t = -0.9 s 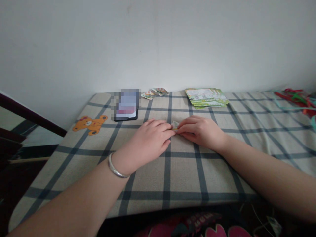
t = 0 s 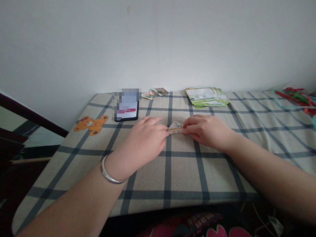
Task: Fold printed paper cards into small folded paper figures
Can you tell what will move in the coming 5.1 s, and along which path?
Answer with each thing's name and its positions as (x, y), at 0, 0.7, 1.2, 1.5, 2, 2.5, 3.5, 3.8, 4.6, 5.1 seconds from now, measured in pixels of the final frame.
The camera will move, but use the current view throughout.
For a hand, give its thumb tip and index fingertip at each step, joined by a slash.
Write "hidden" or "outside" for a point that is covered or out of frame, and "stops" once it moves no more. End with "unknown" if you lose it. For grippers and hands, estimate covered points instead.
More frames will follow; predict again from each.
left hand: (164, 136)/(169, 137) (162, 137)/(165, 137) (166, 135)/(163, 138) (166, 134)/(165, 133) (164, 132)/(172, 128) (167, 134)/(171, 119) (171, 135)/(172, 135) (173, 134)/(173, 135) (174, 130)/(172, 132) (173, 129)/(171, 132)
right hand: (190, 132)/(184, 135) (199, 130)/(192, 134) (199, 125)/(195, 129) (196, 122)/(191, 122) (188, 126)/(190, 126) (186, 130)/(189, 131) (185, 131)/(184, 132) (183, 131)/(182, 132) (186, 128)/(185, 129) (185, 128)/(182, 127)

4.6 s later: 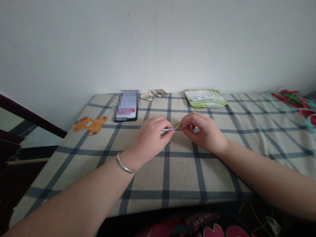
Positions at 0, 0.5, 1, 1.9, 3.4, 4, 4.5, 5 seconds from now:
right hand: (184, 129)/(183, 130) (183, 128)/(180, 128) (181, 128)/(179, 127) (181, 131)/(179, 130) (181, 131)/(181, 133) (180, 133)/(179, 135) (181, 131)/(180, 131) (180, 131)/(181, 133)

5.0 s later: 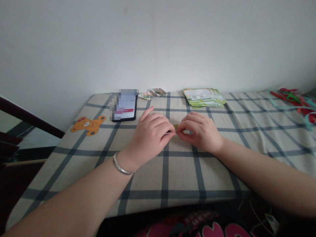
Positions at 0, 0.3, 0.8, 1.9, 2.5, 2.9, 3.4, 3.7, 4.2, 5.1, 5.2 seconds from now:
folded printed paper card: (176, 128) (175, 129) (175, 128) (172, 128) (170, 123) (169, 122) (173, 126) stops
left hand: (173, 131)/(172, 134) (173, 131)/(171, 134) (173, 132)/(171, 133) (170, 131)/(172, 122) (167, 128)/(163, 128) (166, 127)/(164, 129) (172, 129)/(168, 135) (168, 128)/(169, 131) (167, 129)/(169, 129) (166, 128)/(168, 122) (167, 129)/(168, 126)
right hand: (179, 130)/(180, 132) (180, 129)/(180, 131) (178, 131)/(178, 132) (179, 130)/(178, 129) (183, 123)/(183, 123) (178, 129)/(175, 126) (177, 129)/(172, 125) (178, 129)/(171, 126) (178, 133)/(172, 126) (180, 128)/(176, 128) (180, 129)/(176, 128)

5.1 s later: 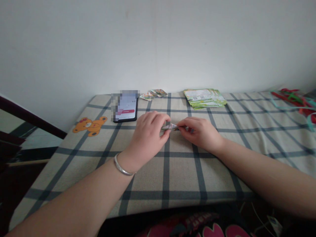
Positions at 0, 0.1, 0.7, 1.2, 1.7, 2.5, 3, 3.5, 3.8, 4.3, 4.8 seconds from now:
left hand: (167, 129)/(169, 123) (168, 130)/(169, 127) (171, 134)/(170, 134) (171, 131)/(170, 129) (170, 130)/(170, 128) (171, 130)/(171, 129) (171, 131)/(171, 130) (172, 134)/(172, 134) (172, 134)/(171, 136) (170, 134)/(171, 137) (171, 132)/(173, 134)

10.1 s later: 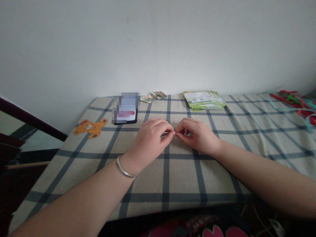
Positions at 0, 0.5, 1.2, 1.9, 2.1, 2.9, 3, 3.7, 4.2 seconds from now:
folded printed paper card: (174, 132) (173, 133) (173, 135) (173, 128) (174, 128) (177, 127) (178, 127) (174, 132) (174, 129)
left hand: (172, 132)/(172, 135) (172, 133)/(172, 136) (170, 133)/(171, 136) (170, 129)/(172, 127) (167, 127)/(169, 123) (168, 129)/(169, 129) (169, 130)/(169, 130) (166, 129)/(169, 126) (169, 132)/(172, 123)
right hand: (177, 134)/(179, 135) (179, 136)/(178, 136) (181, 136)/(180, 137) (177, 130)/(179, 131) (181, 124)/(183, 126) (180, 125)/(179, 124) (180, 124)/(179, 123) (176, 135)/(173, 125) (176, 133)/(173, 123)

